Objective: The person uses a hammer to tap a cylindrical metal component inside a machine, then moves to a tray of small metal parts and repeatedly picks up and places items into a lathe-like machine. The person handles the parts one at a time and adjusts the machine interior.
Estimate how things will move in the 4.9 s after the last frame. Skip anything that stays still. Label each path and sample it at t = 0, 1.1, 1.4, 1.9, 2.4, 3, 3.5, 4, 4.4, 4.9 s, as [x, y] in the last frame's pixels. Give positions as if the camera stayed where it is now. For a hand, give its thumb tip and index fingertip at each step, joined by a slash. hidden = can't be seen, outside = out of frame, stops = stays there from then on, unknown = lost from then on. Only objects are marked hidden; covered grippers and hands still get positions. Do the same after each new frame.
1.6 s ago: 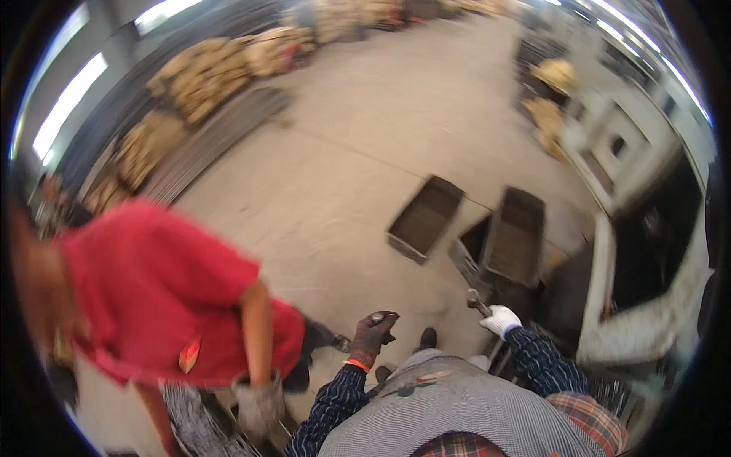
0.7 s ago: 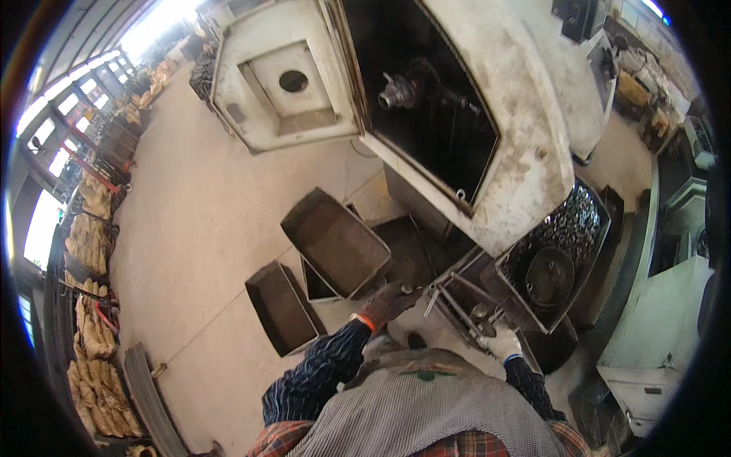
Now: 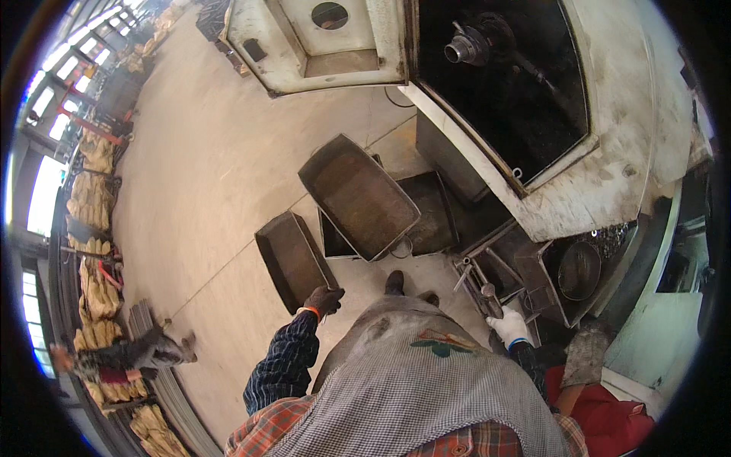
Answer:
steel hammer: [490, 297] [470, 296] [464, 296] [469, 278] [461, 298] [498, 221] [533, 166] [556, 121] [552, 133] [555, 62]
steel punch: [332, 297] [319, 345] [291, 359] [314, 362] [300, 351] [336, 186] [416, 50] outside outside outside
small metal ring: [517, 173] [517, 173] [517, 173] [517, 173] [517, 173] [517, 173] [546, 136] hidden hidden hidden
left hand: [346, 291]/[341, 299] [324, 334]/[328, 337] [286, 339]/[290, 344] [301, 340]/[306, 344] [301, 335]/[304, 342] [351, 183]/[352, 190] [426, 49]/[433, 50] outside outside outside
right hand: [490, 320]/[503, 311] [518, 352]/[535, 346] [458, 310]/[468, 303] [470, 285]/[485, 278] [454, 306]/[460, 306] [491, 219]/[503, 219] [540, 127]/[545, 129] [545, 133]/[545, 127] [545, 146]/[560, 154] [540, 52]/[554, 95]

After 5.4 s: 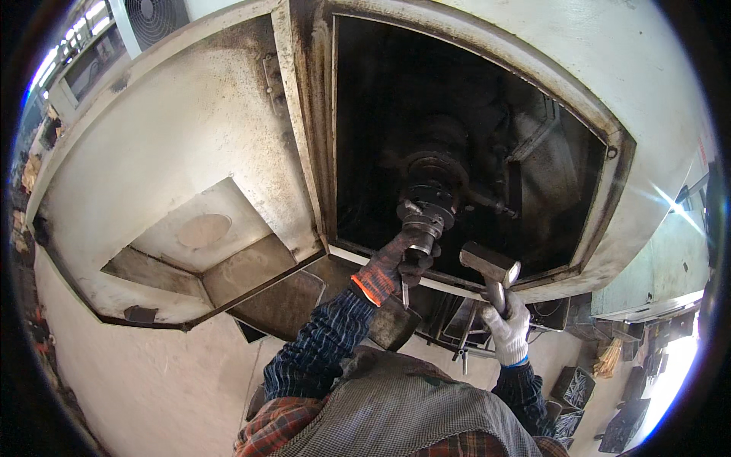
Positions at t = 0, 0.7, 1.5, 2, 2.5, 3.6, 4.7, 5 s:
steel hammer: [492, 278] [481, 258] [502, 246] [463, 162] [516, 121] [502, 198] [464, 231] [510, 261]
steel punch: [405, 286] [406, 237] [405, 169] [405, 178] [408, 183] [385, 187] [392, 285] [391, 286]
left hand: [417, 230]/[435, 249] [435, 254]/[409, 251] [432, 157]/[428, 167] [436, 174]/[435, 162] [437, 188]/[439, 176] [405, 183]/[409, 180] [418, 237]/[417, 247] [418, 238]/[417, 247]
right hand: [484, 308]/[492, 303] [473, 290]/[479, 288] [496, 282]/[502, 282] [482, 213]/[504, 189] [500, 208]/[532, 186] [487, 246]/[511, 244] [456, 256]/[462, 258] [467, 254]/[470, 257]

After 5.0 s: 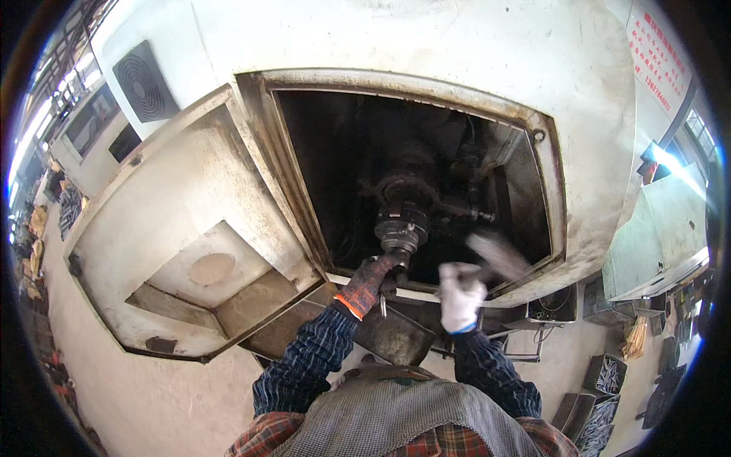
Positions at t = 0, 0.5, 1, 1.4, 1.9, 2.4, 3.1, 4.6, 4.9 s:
steel hammer: [492, 262] [507, 276] [474, 228] [445, 227] [446, 240] [445, 254] [459, 275] [470, 315] [473, 314]
left hand: [400, 255]/[402, 263] [401, 256]/[401, 265] [413, 271]/[391, 262] [414, 265]/[389, 259] [401, 250]/[406, 259] [405, 252]/[406, 261] [417, 267]/[390, 262] [384, 250]/[416, 260] [400, 251]/[401, 259]
right hand: [450, 263]/[453, 265] [466, 281]/[467, 281] [445, 251]/[454, 238] [424, 251]/[429, 250] [412, 261]/[413, 254] [420, 274]/[421, 278] [446, 305]/[457, 309] [464, 342]/[475, 345] [467, 341]/[476, 343]

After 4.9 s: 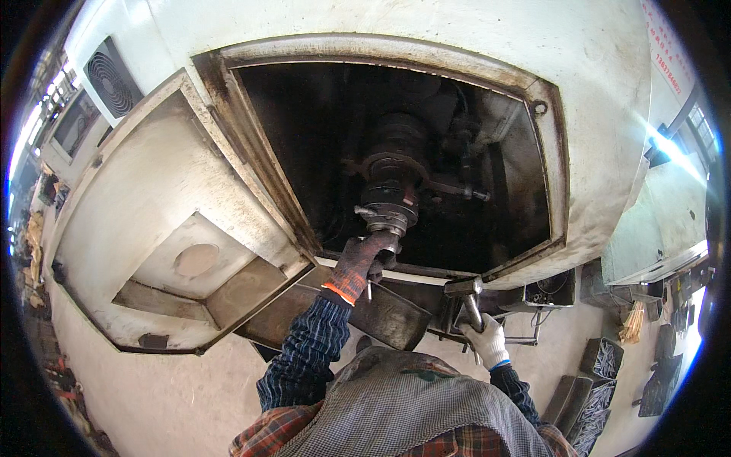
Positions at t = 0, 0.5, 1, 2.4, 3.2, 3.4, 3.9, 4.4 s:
steel hammer: [468, 298] [467, 289] [470, 290] [472, 298] [439, 164] [394, 181] [402, 139] [378, 117]
steel punch: [370, 286] [382, 290] hidden [352, 181] [372, 191] stops
cylindrical spindle assembly: [388, 208] [390, 211] [390, 210] [389, 226] stops
left hand: [390, 233]/[392, 242] [373, 229]/[406, 231] [399, 238]/[389, 244] [377, 163]/[374, 183] [395, 205]/[395, 186] [397, 205]/[395, 189] [396, 198]/[400, 192] [398, 199]/[399, 199]
right hand: [463, 327]/[471, 328] [460, 318]/[472, 320] [465, 320]/[476, 321] [469, 328]/[481, 328] [440, 240]/[475, 200] [416, 231]/[448, 188] [432, 193]/[460, 164] [411, 174]/[426, 144]

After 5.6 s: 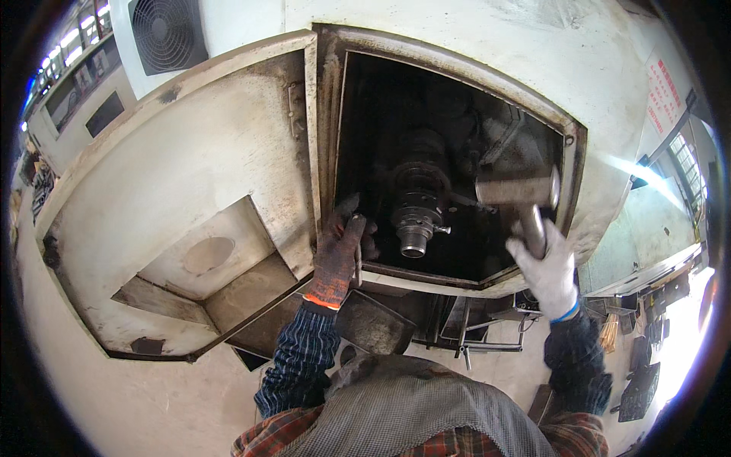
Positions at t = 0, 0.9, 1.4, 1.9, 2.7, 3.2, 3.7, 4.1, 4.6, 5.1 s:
steel hammer: [524, 205] [508, 283] [511, 265] [518, 222] [557, 215] [485, 208] [501, 199] [469, 265] [432, 268] [456, 253]
steel punch: [358, 249] [446, 186] [450, 188] [456, 209] [453, 205] [451, 202] [448, 199] [416, 240] [379, 285] [376, 286]
left hand: [366, 222]/[359, 203] [464, 198]/[461, 185] [467, 201]/[468, 187] [460, 226]/[459, 219] [459, 223]/[459, 217] [449, 222]/[449, 214] [454, 214]/[455, 204] [397, 247]/[379, 253] [402, 246]/[397, 254] [397, 248]/[398, 257]
right hand: [512, 239]/[528, 231] [497, 305]/[502, 303] [497, 288]/[503, 283] [498, 244]/[509, 238] [511, 225]/[520, 219] [487, 242]/[500, 241] [495, 233]/[509, 231] [455, 287]/[461, 284] [409, 280]/[417, 270] [429, 274]/[430, 272]

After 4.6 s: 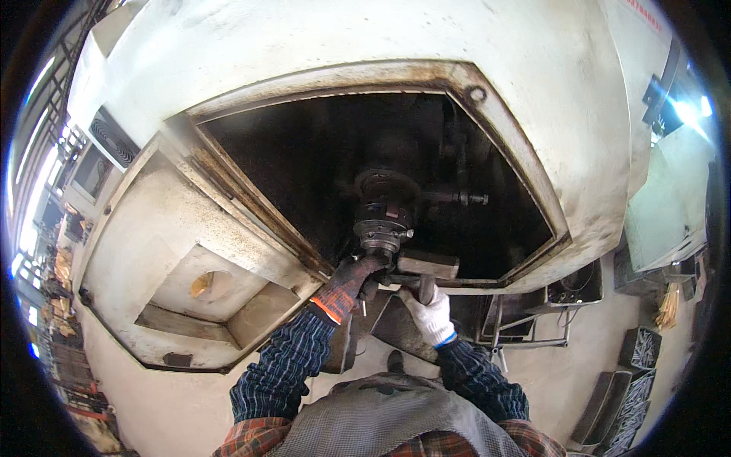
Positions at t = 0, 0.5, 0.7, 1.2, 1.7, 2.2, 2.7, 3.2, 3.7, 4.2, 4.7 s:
steel hammer: [427, 275] [453, 255] [505, 289] [425, 265] [441, 263] [455, 257] hidden hidden hidden hidden hidden
steel punch: [364, 299] [362, 301] [363, 304] [364, 304] [364, 303] [362, 321] [429, 363] [477, 387] [583, 379] [626, 326] [644, 311]
left hand: [383, 258]/[384, 265] [378, 260]/[387, 268] [375, 261]/[384, 269] [374, 264]/[376, 271] [376, 263]/[381, 270] [375, 285]/[382, 290] [384, 361]/[386, 360] [490, 397]/[476, 390] [589, 390]/[583, 377] [632, 334]/[627, 327] [651, 314]/[647, 311]
right hand: [401, 291]/[413, 279] [421, 283]/[425, 279] [451, 275]/[452, 275] [398, 292]/[405, 287] [417, 290]/[426, 285] [474, 248]/[479, 250] [485, 263]/[488, 257] [532, 415]/[536, 416] [571, 433]/[573, 430] [633, 365]/[633, 360] [647, 318]/[642, 315]

